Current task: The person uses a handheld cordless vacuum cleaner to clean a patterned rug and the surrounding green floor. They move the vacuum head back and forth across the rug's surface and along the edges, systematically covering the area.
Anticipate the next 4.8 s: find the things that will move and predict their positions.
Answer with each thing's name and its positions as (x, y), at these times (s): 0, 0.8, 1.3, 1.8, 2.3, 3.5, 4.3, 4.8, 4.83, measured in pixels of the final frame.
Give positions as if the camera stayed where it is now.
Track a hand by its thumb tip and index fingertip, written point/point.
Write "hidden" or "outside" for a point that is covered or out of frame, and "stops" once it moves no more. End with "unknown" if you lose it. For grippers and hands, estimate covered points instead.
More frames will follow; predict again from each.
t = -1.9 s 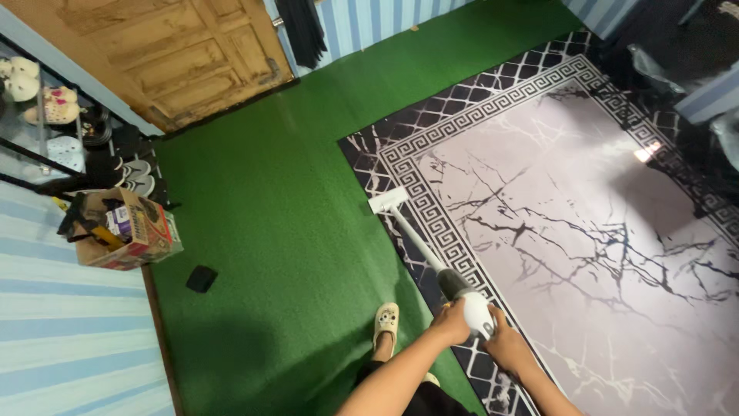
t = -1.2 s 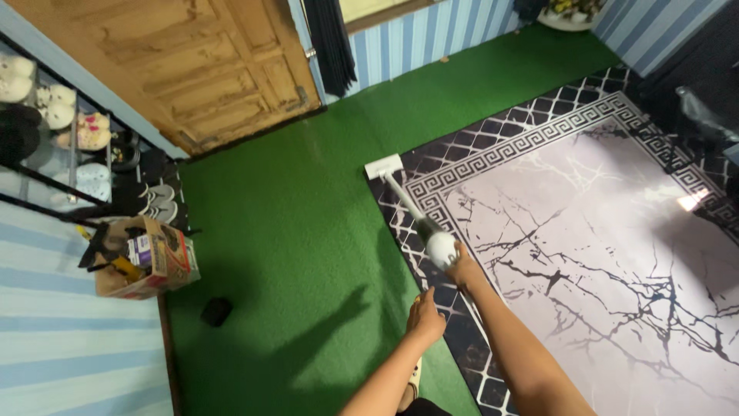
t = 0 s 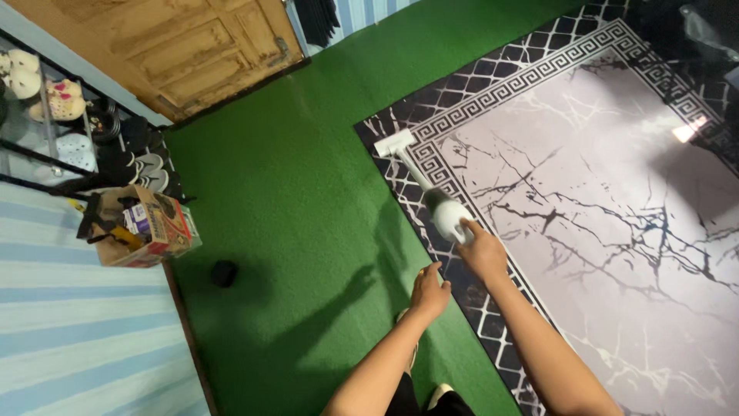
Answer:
white cordless stick vacuum cleaner: (434, 199) (512, 275) (560, 361) (525, 229) (520, 214) (571, 210) (568, 320) (537, 320) (541, 314)
left hand: (448, 282)/(439, 262) (511, 331)/(502, 306) (544, 404)/(536, 369) (511, 323)/(504, 298) (493, 299)/(488, 277) (503, 272)/(512, 255) (523, 339)/(534, 323) (500, 347)/(513, 334) (501, 341)/(514, 327)
right hand: (459, 247)/(464, 221) (547, 338)/(554, 306) outside (538, 285)/(554, 266) (533, 270)/(548, 252) (559, 249)/(572, 242) (553, 384)/(571, 373) (506, 367)/(528, 361) (512, 359)/(533, 354)

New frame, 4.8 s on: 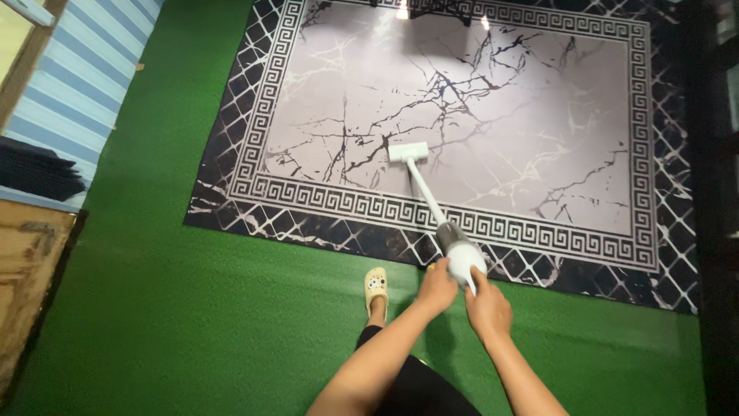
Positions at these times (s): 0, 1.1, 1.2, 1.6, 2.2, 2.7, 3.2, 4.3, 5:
white cordless stick vacuum cleaner: (449, 235) (471, 163) (479, 195) (483, 257) (500, 94) (506, 77) (524, 212) (546, 47) (585, 154)
left hand: (451, 281)/(447, 260) (431, 234)/(428, 216) (441, 248)/(440, 229) (474, 298)/(473, 275) (451, 212)/(449, 195) (453, 186)/(451, 171) (504, 261)/(505, 240) (492, 156)/(498, 141) (544, 208)/(545, 193)
right hand: (469, 289)/(474, 268) (490, 206)/(496, 190) (499, 243)/(505, 224) (500, 335)/(508, 303) (508, 141)/(519, 124) (515, 120)/(528, 107) (541, 271)/(556, 253) (547, 89)/(562, 77) (600, 210)/(617, 195)

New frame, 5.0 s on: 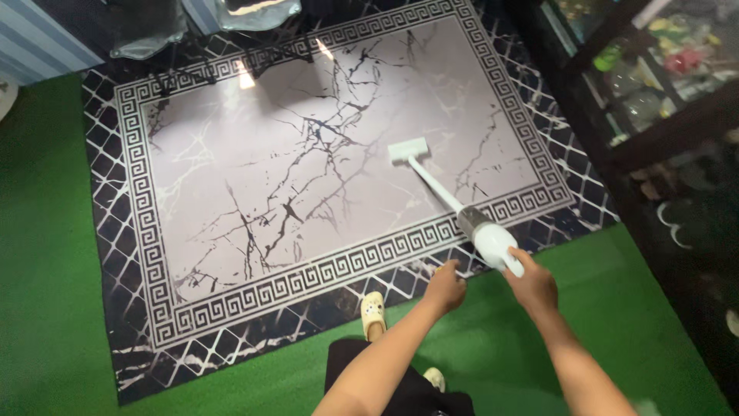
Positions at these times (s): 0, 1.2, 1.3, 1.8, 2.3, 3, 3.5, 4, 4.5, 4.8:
white cordless stick vacuum cleaner: (470, 220) (438, 85) (435, 78) (481, 135) (548, 214) (520, 109) (513, 97) (588, 190) (585, 166) (551, 98)
left hand: (459, 279)/(455, 261) (430, 198)/(426, 177) (422, 195)/(417, 175) (475, 214)/(468, 193) (561, 254)/(546, 223) (532, 186)/(516, 160) (510, 185)/(493, 165) (609, 224)/(573, 213) (610, 193)/(571, 195) (572, 148)/(544, 155)
right hand: (504, 269)/(511, 249) (456, 127)/(462, 107) (453, 119)/(459, 100) (506, 178)/(510, 158) (593, 264)/(592, 237) (540, 153)/(547, 134) (535, 138)/(541, 118) (634, 241)/(637, 216) (616, 219)/(622, 197) (573, 143)/(579, 123)

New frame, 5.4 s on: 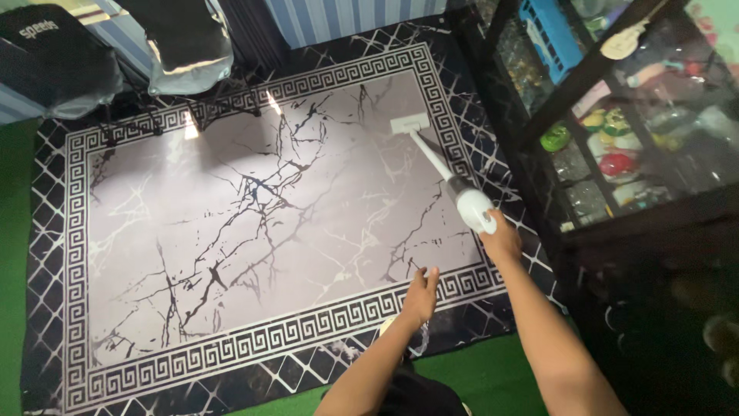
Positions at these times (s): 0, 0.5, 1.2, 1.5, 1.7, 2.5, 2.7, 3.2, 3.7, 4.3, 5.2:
white cordless stick vacuum cleaner: (458, 186) (537, 322) (489, 226) (470, 164) (480, 167) (574, 313) (571, 297) (537, 199) (540, 164) (616, 290) (542, 159)
left hand: (435, 270)/(423, 270) (549, 355)/(525, 343) (514, 306)/(495, 297) (470, 267)/(454, 263) (473, 265)/(457, 263) (630, 355)/(566, 335) (613, 337)/(561, 319) (555, 261)/(531, 256) (527, 256)/(504, 254) (651, 303)/(610, 290) (544, 267)/(526, 265)
right hand: (482, 234)/(490, 212) (580, 390)/(587, 359) (511, 276)/(520, 260) (490, 200)/(500, 186) (502, 202)/(512, 188) (617, 381)/(623, 357) (609, 360)/(613, 337) (563, 241)/(569, 226) (565, 198)/(571, 184) (657, 342)/(660, 320) (570, 188)/(575, 173)

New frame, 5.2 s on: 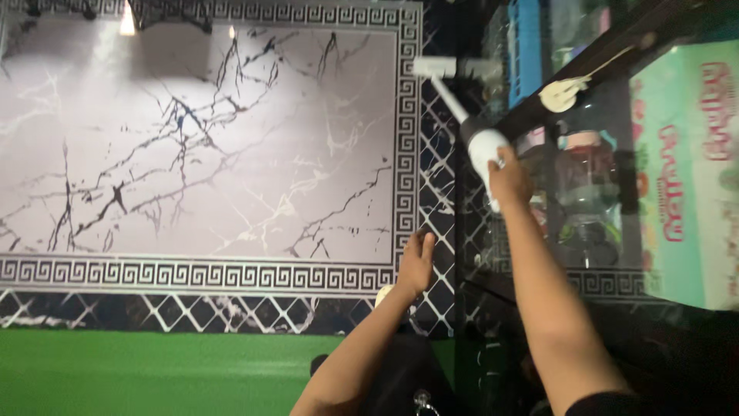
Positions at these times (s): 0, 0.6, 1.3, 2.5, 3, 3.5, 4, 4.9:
white cordless stick vacuum cleaner: (472, 129) (488, 189) (507, 273) (494, 317) (495, 292) (492, 223) (506, 329) (489, 256)
left hand: (431, 238)/(422, 231) (449, 263)/(436, 255) (521, 316)/(496, 301) (518, 350)/(487, 325) (505, 341)/(486, 322) (465, 307)/(452, 293) (502, 360)/(487, 344) (465, 344)/(454, 329)
right hand: (489, 166)/(501, 152) (505, 231)/(515, 217) (523, 318)/(533, 303) (518, 368)/(527, 349) (509, 336)/(516, 319) (502, 259)/(511, 244) (521, 376)/(529, 355) (499, 292)/(510, 275)

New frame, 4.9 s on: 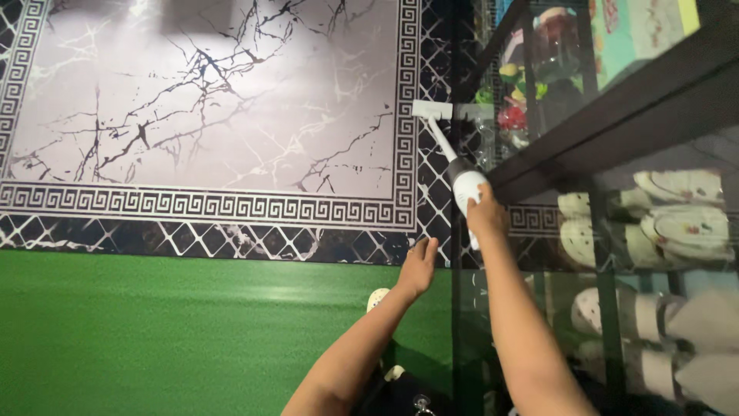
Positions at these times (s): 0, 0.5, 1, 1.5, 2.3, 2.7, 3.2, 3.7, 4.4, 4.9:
white cordless stick vacuum cleaner: (460, 169) (460, 192) (456, 296) (463, 226) (468, 193) (456, 289) (449, 273) (444, 205) (429, 350) (419, 303)
left hand: (435, 242)/(428, 240) (430, 254)/(426, 253) (471, 321)/(462, 300) (461, 289)/(447, 282) (459, 259)/(450, 258) (461, 319)/(446, 308) (447, 326)/(435, 315) (399, 309)/(391, 302) (457, 363)/(437, 342) (427, 339)/(413, 321)
right hand: (469, 202)/(480, 187) (473, 227)/(483, 213) (473, 348)/(484, 327) (472, 271)/(483, 254) (480, 232)/(490, 216) (473, 344)/(485, 323) (460, 325)/(473, 306) (453, 255)/(467, 226) outside/(461, 388) (439, 369)/(446, 331)

